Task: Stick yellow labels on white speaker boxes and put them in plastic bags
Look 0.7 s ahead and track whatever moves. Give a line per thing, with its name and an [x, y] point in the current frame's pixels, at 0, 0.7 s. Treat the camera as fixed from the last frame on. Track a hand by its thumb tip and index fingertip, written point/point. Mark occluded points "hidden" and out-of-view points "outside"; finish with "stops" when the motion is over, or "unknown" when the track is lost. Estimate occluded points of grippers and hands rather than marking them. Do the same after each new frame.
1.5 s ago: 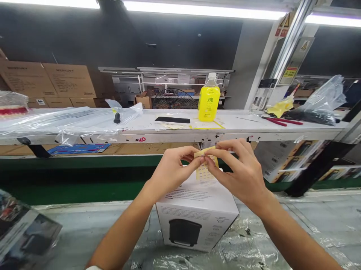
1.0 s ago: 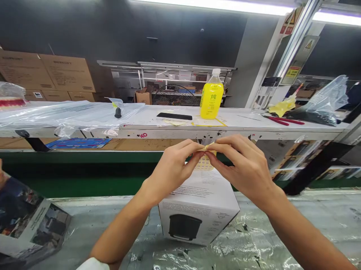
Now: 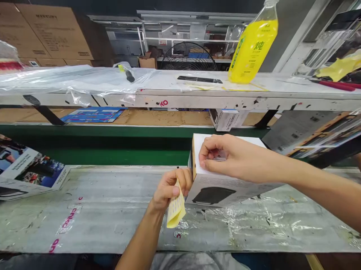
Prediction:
right hand: [205, 163]/[205, 168] [202, 164]/[202, 158]

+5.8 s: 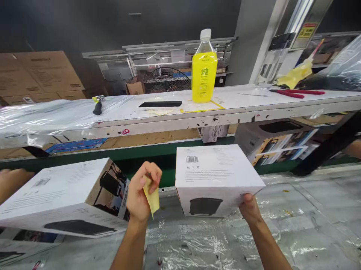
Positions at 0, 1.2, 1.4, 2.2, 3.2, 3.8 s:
yellow label sheet: [151, 197] [212, 145] [212, 146] [177, 143] [161, 219] [106, 237]
left hand: [151, 175]/[158, 180] [225, 146]/[221, 142] [224, 142]/[221, 142] [175, 135]/[178, 143] [161, 201]/[165, 211] [108, 212]/[114, 221]

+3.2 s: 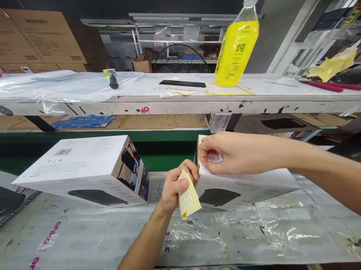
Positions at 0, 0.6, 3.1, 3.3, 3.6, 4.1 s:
yellow label sheet: [188, 197] [151, 206] hidden hidden outside [209, 253]
left hand: [189, 181]/[190, 190] [152, 184]/[156, 193] unknown
right hand: [211, 166]/[211, 170] [123, 76]/[129, 82] [325, 193]/[294, 175] [350, 246]/[344, 240] [334, 257]/[331, 238] outside/[345, 237]

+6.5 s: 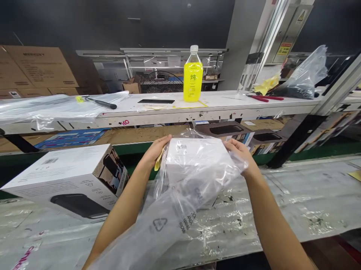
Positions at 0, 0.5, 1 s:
clear plastic bag: [180, 199] [185, 166] [189, 144]

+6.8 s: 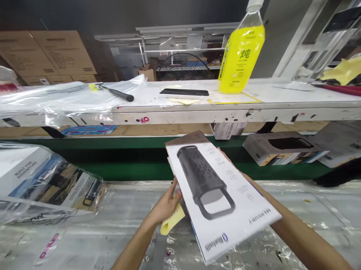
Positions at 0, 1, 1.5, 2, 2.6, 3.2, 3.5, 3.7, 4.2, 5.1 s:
yellow label sheet: [172, 220] [168, 231] [153, 212] [258, 168] [256, 154] [249, 148] [246, 148] [198, 140] [190, 169] [208, 152]
white speaker box: [217, 191] [270, 265] [270, 259] stops
white speaker box: hidden [244, 149] [250, 163] [258, 177] stops
left hand: [180, 189]/[180, 177] [197, 225]/[201, 180] [171, 179]/[179, 175] unknown

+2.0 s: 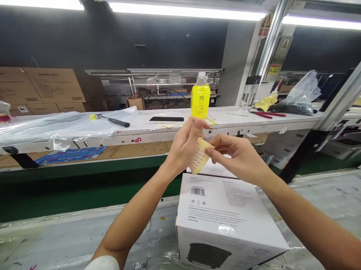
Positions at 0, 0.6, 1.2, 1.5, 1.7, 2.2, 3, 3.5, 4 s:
yellow label sheet: [200, 156] [203, 151] [201, 149] [200, 150] [176, 149] [174, 172] [182, 155] [186, 158] [159, 177]
left hand: [204, 120]/[209, 131] [212, 147]/[207, 146] [210, 144]/[211, 148] [206, 141]/[206, 147] [179, 142]/[182, 144] [176, 165]/[183, 162] [190, 153]/[186, 152] [192, 155]/[189, 157] [160, 162]/[159, 172]
right hand: [203, 151]/[207, 155] [218, 144]/[214, 147] [216, 146]/[213, 146] [213, 146]/[212, 148] [200, 153]/[202, 155] [195, 166]/[195, 168] [189, 150]/[190, 151] [192, 149]/[192, 152] [194, 202]/[192, 209]

